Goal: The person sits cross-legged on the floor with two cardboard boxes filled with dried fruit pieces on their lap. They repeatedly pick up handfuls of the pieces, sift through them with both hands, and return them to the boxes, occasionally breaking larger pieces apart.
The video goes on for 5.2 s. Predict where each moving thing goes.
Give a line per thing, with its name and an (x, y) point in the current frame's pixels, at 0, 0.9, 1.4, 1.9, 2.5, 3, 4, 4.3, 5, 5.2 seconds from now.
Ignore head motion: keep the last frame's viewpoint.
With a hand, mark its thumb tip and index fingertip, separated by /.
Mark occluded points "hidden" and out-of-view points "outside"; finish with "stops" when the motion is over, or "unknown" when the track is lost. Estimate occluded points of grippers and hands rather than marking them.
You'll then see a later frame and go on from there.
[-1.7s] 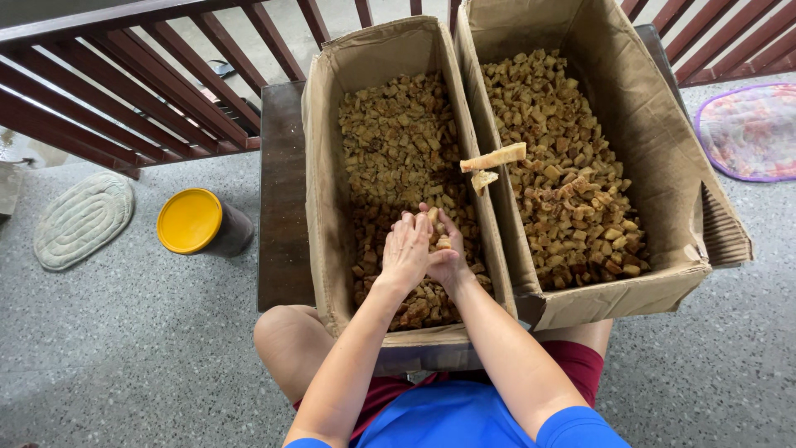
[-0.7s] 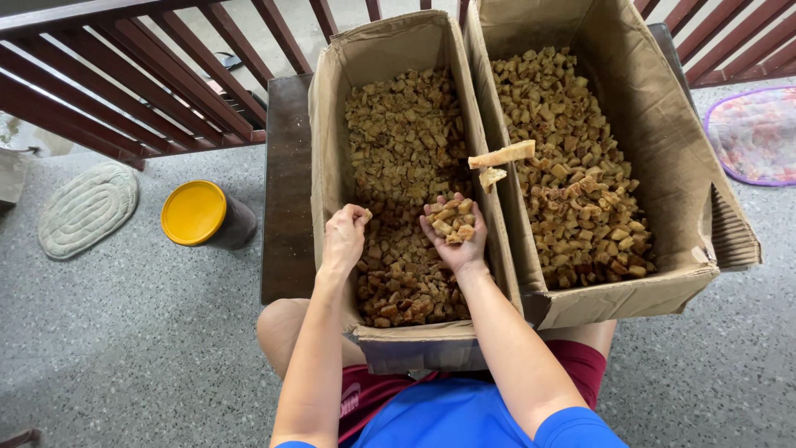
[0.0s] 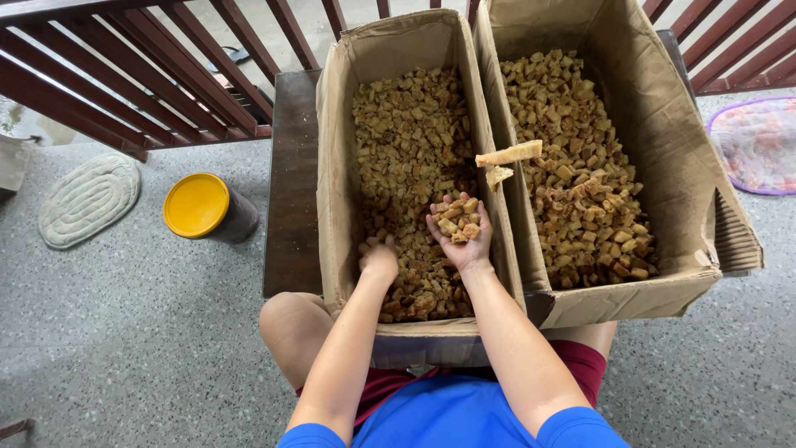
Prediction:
handful of dried fruit pieces: (456, 219) (448, 226) (453, 222) (448, 222) (447, 224) (442, 224) (569, 76) hidden hidden hidden
left hand: (388, 239)/(369, 243) (414, 218)/(438, 206) (406, 274)/(408, 264) (419, 224)/(426, 209) (424, 210)/(419, 174) (455, 216)/(438, 203) (550, 23)/(551, 48) (471, 26)/(477, 38) (446, 286)/(441, 248) (427, 307)/(409, 269)
right hand: (479, 202)/(464, 197) (468, 202)/(449, 199) (474, 198)/(458, 196) (472, 201)/(451, 196) (468, 202)/(446, 197) (459, 206)/(438, 203) (602, 47)/(562, 53) (605, 44)/(592, 46) (463, 210)/(464, 204) (463, 218)/(465, 211)

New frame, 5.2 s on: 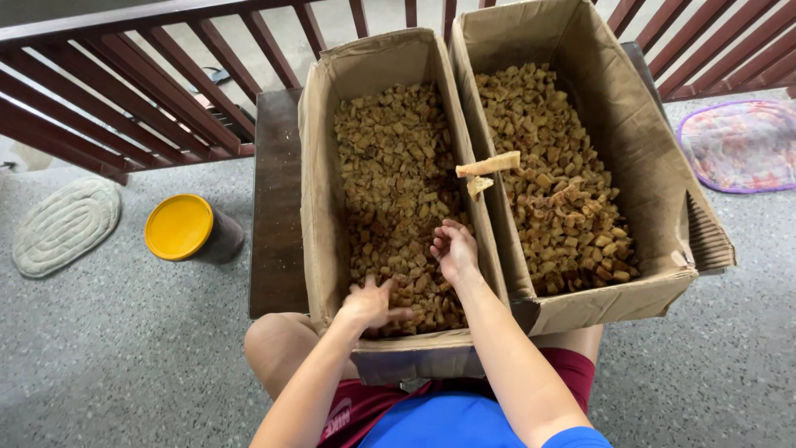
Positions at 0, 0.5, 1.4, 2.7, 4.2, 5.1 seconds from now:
handful of dried fruit pieces: hidden (400, 270) (421, 243) (432, 235) (425, 246) (454, 230)
left hand: (412, 318)/(393, 281) (408, 251)/(411, 245) (413, 232)/(419, 211) (397, 236)/(396, 221) (413, 242)/(441, 229) (427, 255)/(434, 227)
right hand: (445, 228)/(446, 221) (436, 218)/(426, 217) (435, 222)/(408, 221) (450, 220)/(427, 213) (452, 215)/(419, 211) (479, 210)/(460, 205)

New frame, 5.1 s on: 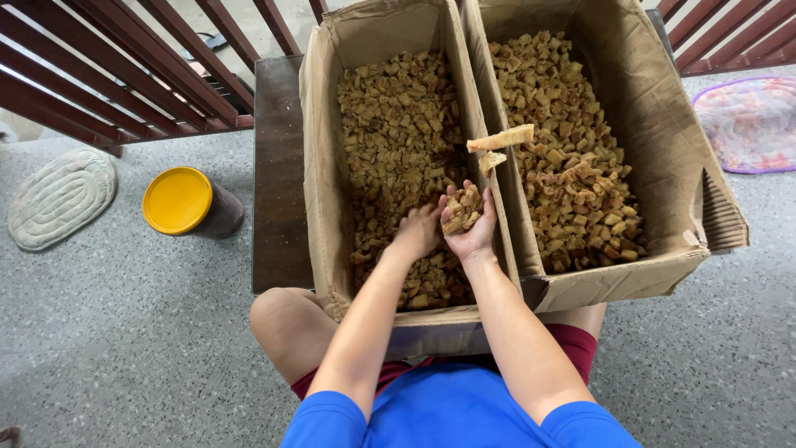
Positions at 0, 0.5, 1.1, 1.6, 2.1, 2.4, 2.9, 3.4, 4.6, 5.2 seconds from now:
handful of dried fruit pieces: (461, 209) (455, 207) (433, 228) (433, 216) (447, 208) (447, 208) (448, 210) (437, 211) (456, 208) (451, 209)
left hand: (432, 234)/(440, 206) (401, 219)/(401, 217) (427, 199)/(432, 202) (413, 190)/(425, 182) (373, 219)/(371, 201) (398, 239)/(403, 224) (388, 228)/(395, 232) (409, 202)/(408, 200) (399, 200)/(400, 183) (403, 216)/(401, 209)
right hand: (488, 188)/(468, 183) (482, 188)/(463, 179) (454, 190)/(424, 191) (455, 191)/(422, 184) (471, 188)/(451, 180) (473, 189)/(452, 182) (471, 189)/(452, 182) (464, 186)/(432, 179) (475, 190)/(468, 183) (476, 189)/(459, 181)

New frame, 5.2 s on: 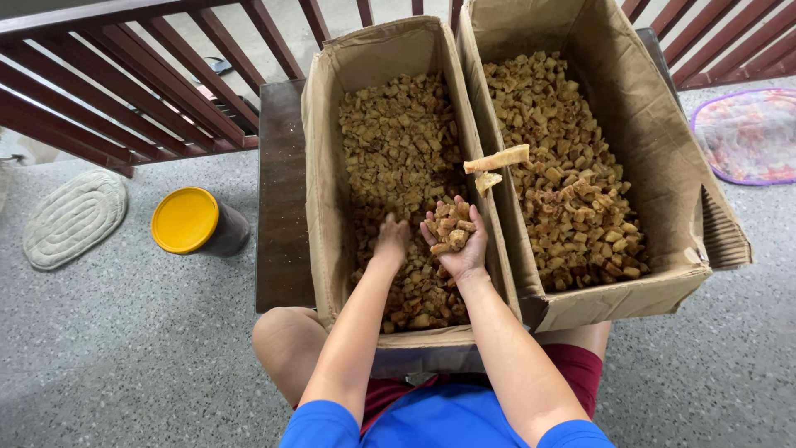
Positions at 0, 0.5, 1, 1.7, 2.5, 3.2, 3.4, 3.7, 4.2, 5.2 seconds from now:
left hand: (403, 233)/(401, 226) (376, 210)/(402, 218) (401, 213)/(414, 217) (444, 217)/(435, 206) (570, 156)/(577, 151) (453, 209)/(441, 178) (481, 225)/(463, 187) (465, 244)/(453, 212) (383, 226)/(392, 204) (392, 247)/(374, 234)
right hand: (474, 206)/(457, 198) (467, 205)/(449, 198) (459, 204)/(435, 199) (454, 209)/(437, 197) (672, 175)/(675, 166) (434, 297)/(430, 279) (439, 295)/(428, 274) (443, 282)/(442, 274) (450, 220)/(446, 204) (466, 276)/(446, 242)

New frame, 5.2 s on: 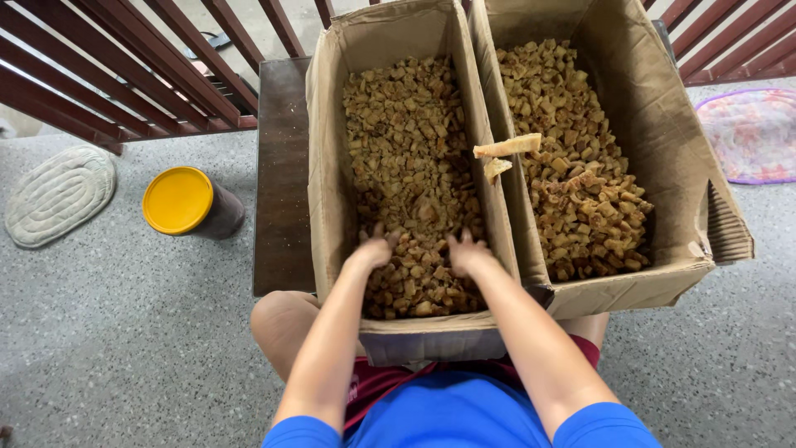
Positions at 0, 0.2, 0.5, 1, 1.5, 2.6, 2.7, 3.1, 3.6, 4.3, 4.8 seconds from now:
handful of dried fruit pieces: hidden hidden hidden hidden (422, 210) (420, 224) (417, 226) (417, 226) (431, 229) stops
left hand: (396, 230)/(377, 217) (425, 247)/(400, 235) (410, 224)/(402, 227) (403, 234)/(401, 211) (409, 211)/(411, 192) (404, 212)/(410, 213) (414, 216)/(417, 215) (415, 220)/(420, 217) (406, 208)/(439, 209) (413, 222)/(415, 215) (406, 217)/(420, 213)
right hand: (469, 260)/(449, 227) (452, 272)/(444, 242) (427, 265)/(413, 230) (435, 208)/(427, 187) (421, 223)/(427, 198) (434, 214)/(430, 212) (428, 218)/(426, 215) (435, 213)/(425, 214) (454, 200)/(438, 215) (421, 225)/(418, 222) (443, 205)/(427, 211)

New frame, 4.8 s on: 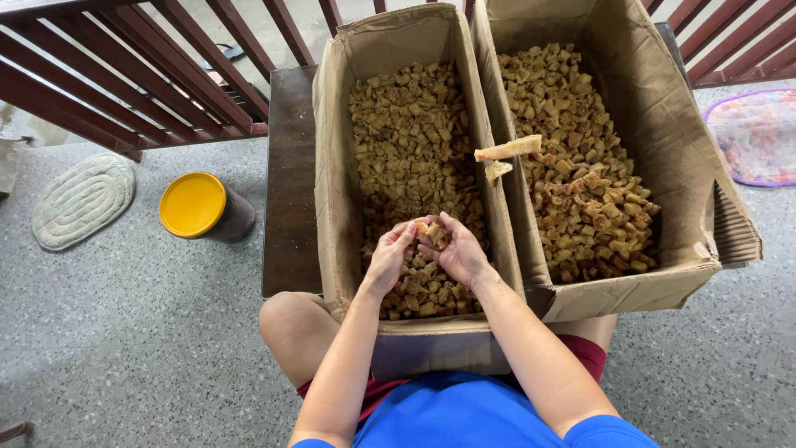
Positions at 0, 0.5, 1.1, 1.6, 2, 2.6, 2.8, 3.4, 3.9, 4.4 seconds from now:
handful of dried fruit pieces: (432, 234) (422, 234) (455, 235) (430, 241) (428, 232) (457, 229) (476, 229) (451, 218) (432, 240) (436, 234)
left hand: (411, 225)/(425, 221) (402, 223)/(418, 219) (412, 273)/(422, 258) (414, 228)/(417, 218) (404, 221)/(413, 210) (424, 214)/(428, 201) (436, 244)/(433, 227) (383, 212)/(403, 212) (424, 215)/(438, 205) (417, 207)/(428, 200)
right hand: (447, 213)/(432, 219) (430, 230)/(422, 222) (462, 208)/(457, 219) (424, 230)/(417, 225) (439, 223)/(427, 220) (480, 207)/(457, 208) (493, 207)/(482, 208) (473, 199)/(458, 195) (446, 204)/(421, 217) (463, 202)/(424, 202)

